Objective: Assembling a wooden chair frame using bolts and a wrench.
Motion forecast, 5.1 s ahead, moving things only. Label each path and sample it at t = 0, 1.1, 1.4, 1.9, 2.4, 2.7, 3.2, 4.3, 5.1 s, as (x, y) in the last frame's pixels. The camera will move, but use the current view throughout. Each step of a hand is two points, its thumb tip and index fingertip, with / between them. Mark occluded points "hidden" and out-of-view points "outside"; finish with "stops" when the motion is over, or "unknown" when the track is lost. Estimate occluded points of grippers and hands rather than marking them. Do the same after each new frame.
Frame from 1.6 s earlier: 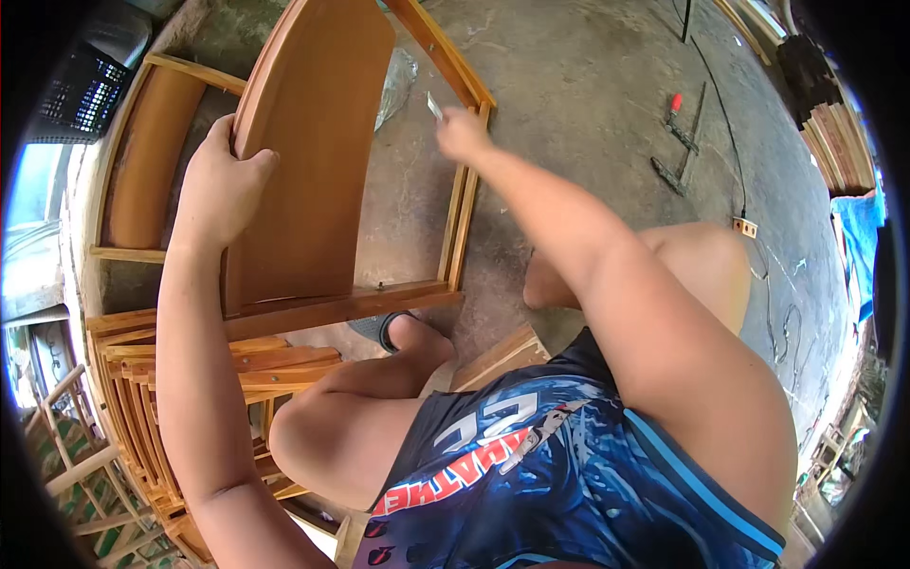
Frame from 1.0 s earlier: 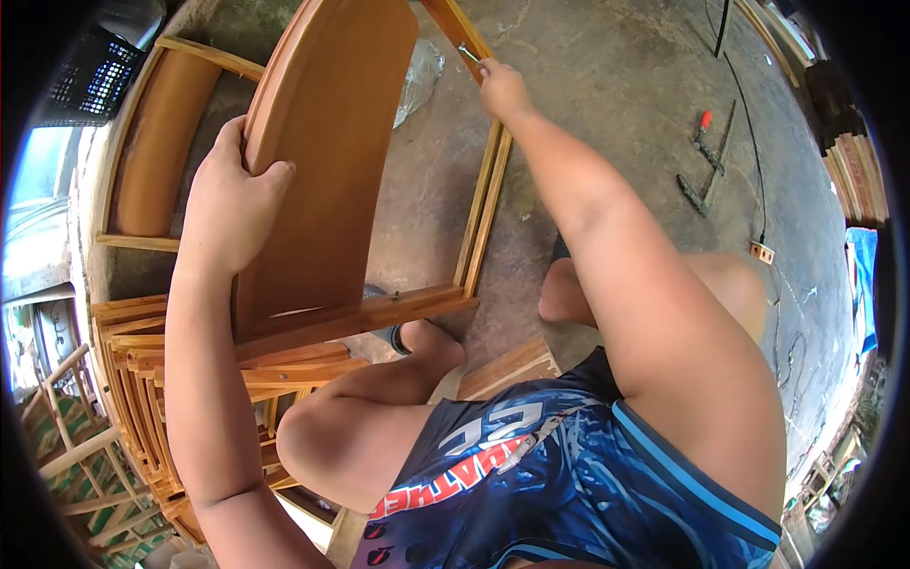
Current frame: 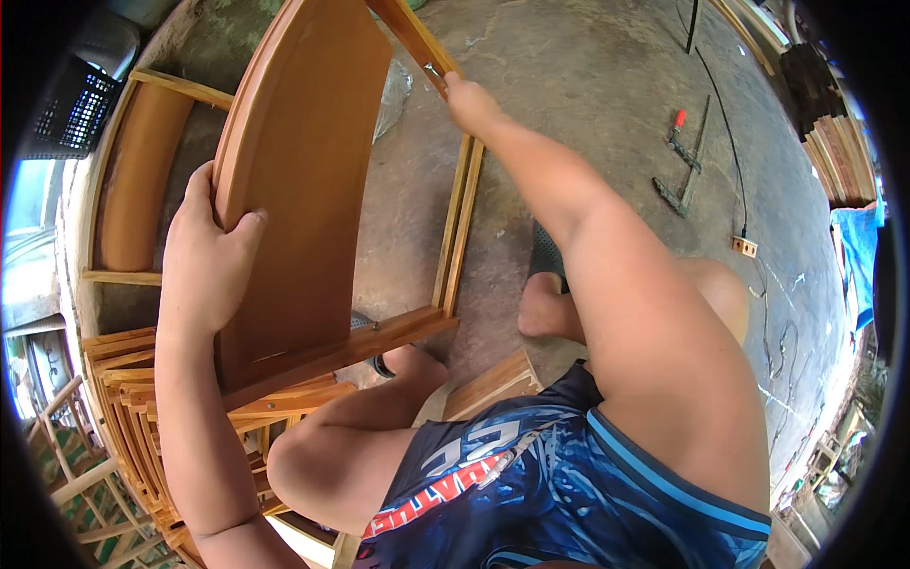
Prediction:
wooden folding chair frame: (334, 199) (360, 197) (366, 204) (381, 213) (383, 226) (394, 222) (395, 226) stops
small metal wrench: (437, 77) (471, 78) (477, 76) (480, 72) (484, 76) stops
left hand: (245, 212)/(224, 168) (275, 203)/(251, 146) (281, 207)/(253, 150) (299, 208)/(262, 149) (319, 210)/(274, 149) (330, 219)/(278, 152) (332, 215)/(281, 152) (323, 215)/(275, 149) (323, 216)/(272, 152)
right hand: (455, 95)/(454, 90) (470, 90)/(471, 102) (486, 86)/(493, 94) (497, 100)/(496, 96) (489, 61)/(487, 57) (462, 56)/(467, 59) (492, 97)/(502, 95) (514, 81)/(513, 82) (499, 87)/(506, 90)

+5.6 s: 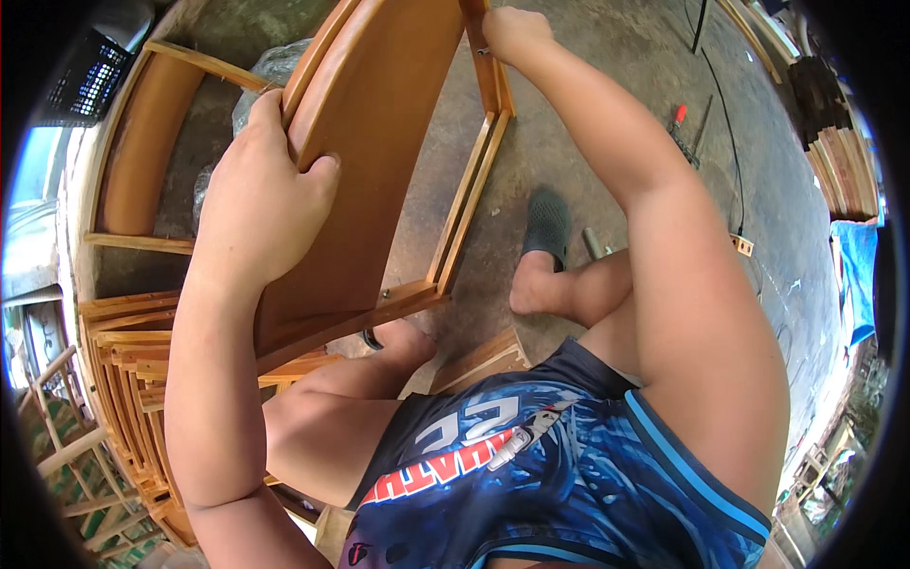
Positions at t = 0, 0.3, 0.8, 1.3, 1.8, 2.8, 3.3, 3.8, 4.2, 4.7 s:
wooden folding chair frame: (380, 178) (380, 178) (389, 173) (409, 143) (408, 155) (402, 162) (397, 163) (393, 162) stops
small metal wrench: (485, 51) (491, 61) (480, 59) (470, 57) (492, 66) (477, 72) (475, 74) (474, 77) (482, 83) hidden
left hand: (316, 151)/(279, 97) (316, 155)/(281, 102) (327, 156)/(289, 99) (342, 159)/(297, 99) (338, 155)/(293, 98) (345, 162)/(295, 103) (344, 158)/(298, 100) (337, 159)/(292, 101) (339, 158)/(298, 100) (331, 154)/(293, 117)
right hand: (497, 40)/(499, 38) (503, 75)/(510, 76) (451, 23)/(446, 25) (428, 75)/(424, 72) (493, 108)/(493, 102) (481, 50)/(484, 59) (483, 52)/(484, 55) (484, 52)/(485, 59) (495, 54)/(488, 59) (506, 50)/(503, 60)

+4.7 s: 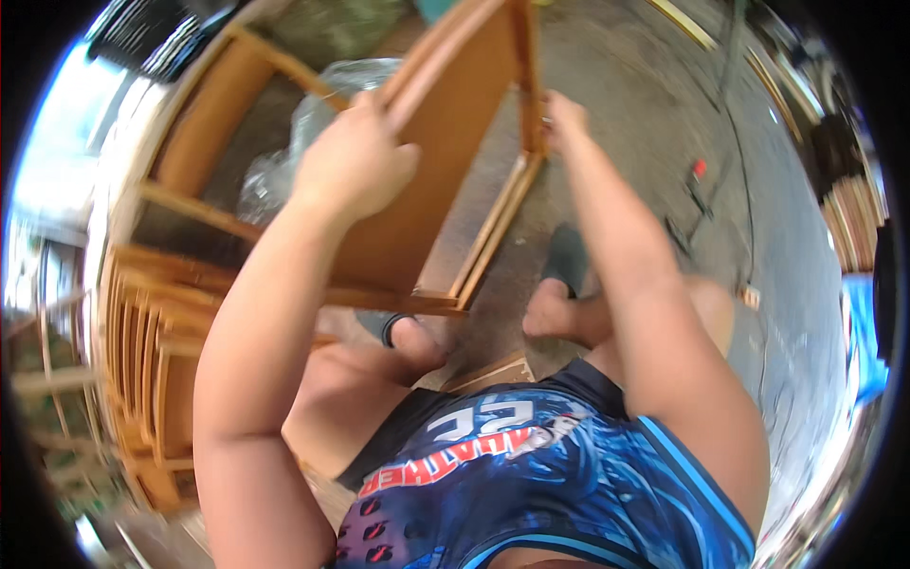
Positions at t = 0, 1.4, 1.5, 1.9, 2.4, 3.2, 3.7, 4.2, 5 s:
wooden folding chair frame: (434, 178) hidden hidden hidden hidden (236, 435) stops
right hand: (544, 94)/(541, 103) (573, 167)/(575, 153) (575, 163)/(578, 150) (581, 155)/(583, 146) (594, 166)/(600, 159) (578, 171)/(582, 159) (627, 174)/(636, 174) (617, 173)/(628, 173) (608, 175)/(617, 170)

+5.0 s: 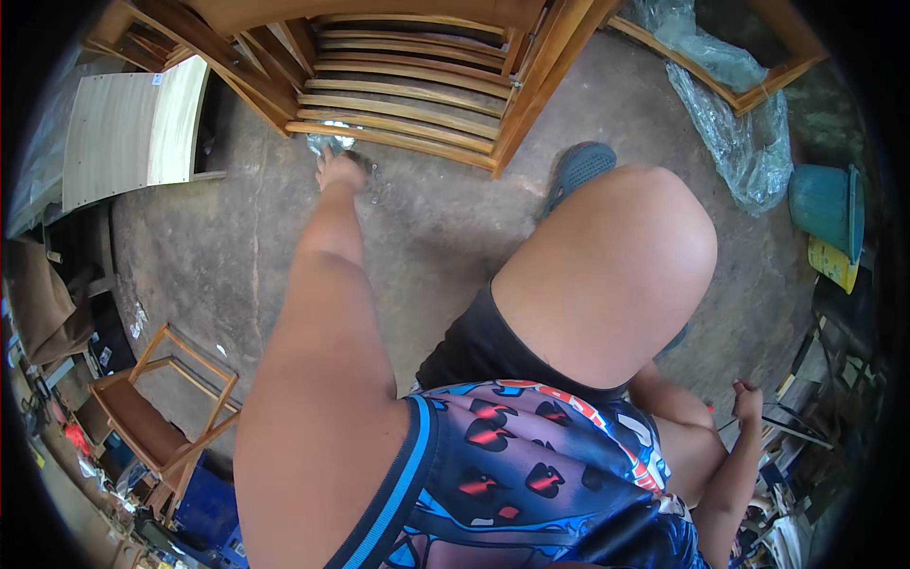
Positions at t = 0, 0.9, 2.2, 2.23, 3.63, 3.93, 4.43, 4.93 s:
wooden folding chair frame: (718, 40) (718, 40) (735, 11) (733, 10) (810, 201) (759, 247) (747, 246) (749, 238)
small metal wrench: hidden hidden (763, 369) (769, 364) (784, 386) (723, 303) (704, 244) (701, 232)
small clear plastic hardware bag: (328, 141) (334, 207) hidden hidden hidden hidden hidden hidden
left hand: (358, 166)/(346, 158) (383, 191)/(382, 160) unknown
right hand: (737, 380)/(736, 382) (740, 369)/(740, 370) (755, 371)/(759, 353) (762, 366)/(765, 351) (781, 386)/(768, 394) (717, 329)/(712, 325) (701, 261)/(698, 242) (698, 248)/(688, 239)

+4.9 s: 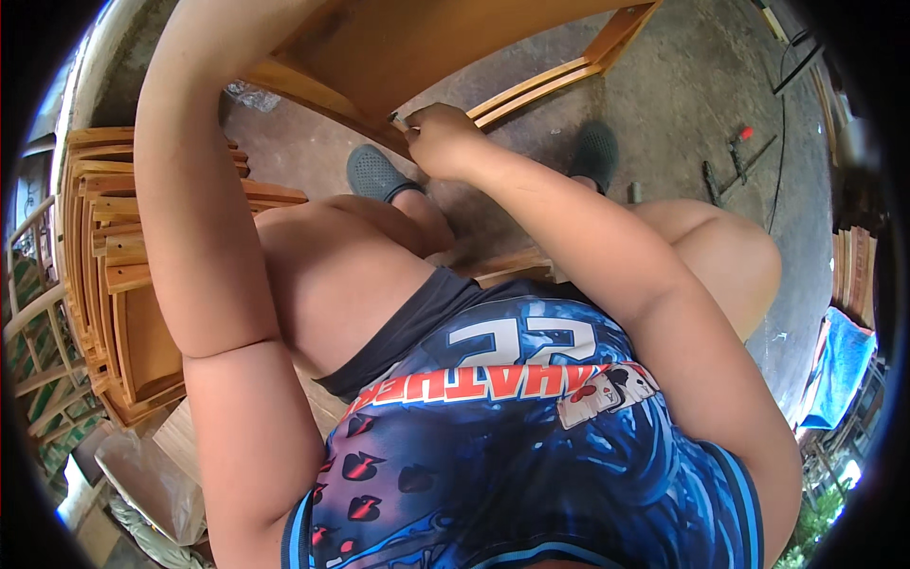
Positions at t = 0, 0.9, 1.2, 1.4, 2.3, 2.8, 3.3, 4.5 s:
wooden folding chair frame: (434, 50) (418, 68) (429, 64) (421, 58) (412, 71) (415, 74) hidden hidden
small metal wrench: (404, 124) (402, 123) (410, 117) (405, 105) (404, 126) (399, 127) (403, 126) (403, 112)
right hand: (414, 135)/(413, 137) (419, 147)/(410, 132) (413, 117)/(414, 115) (408, 91)/(403, 87) (417, 142)/(422, 159) (404, 142)/(412, 154) (419, 141)/(416, 142) (392, 117)/(390, 104)

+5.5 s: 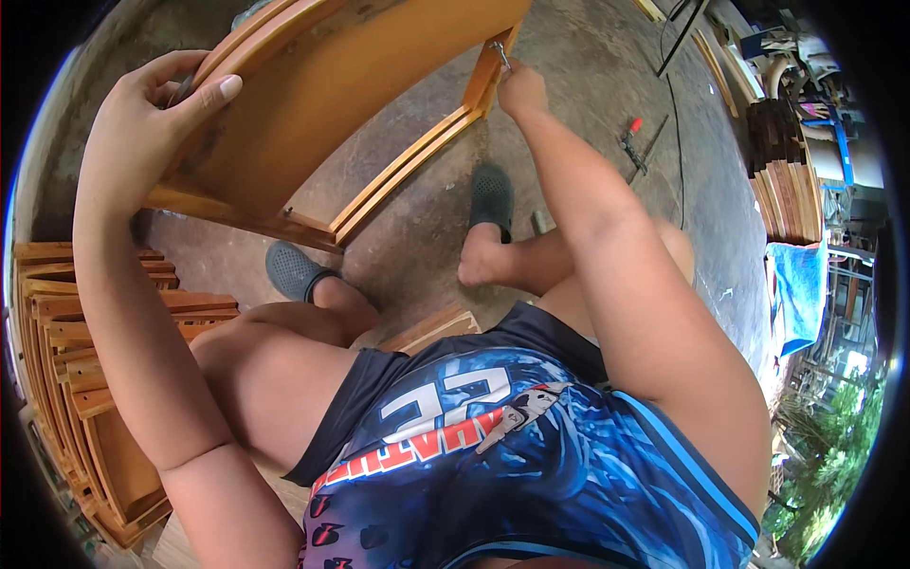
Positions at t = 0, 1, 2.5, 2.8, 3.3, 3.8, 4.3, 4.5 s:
wooden folding chair frame: (355, 121) (402, 65) (357, 109) (367, 118) (373, 116) (378, 101) (374, 100) (362, 100)
small metal wrench: (503, 57) (495, 63) (519, 67) (530, 54) (516, 78) (514, 75) (511, 77) (527, 69)
left hand: (237, 81)/(215, 67) (233, 103)/(208, 71) (246, 98)/(221, 75) (253, 98)/(227, 72) (247, 97)/(224, 71) stops
right hand: (503, 68)/(502, 63) (489, 74)/(496, 84) (523, 73)/(542, 85) (542, 56)/(553, 62) (518, 107)/(522, 104) (520, 99)/(522, 95) (505, 85)/(510, 86) (537, 81)/(540, 78)

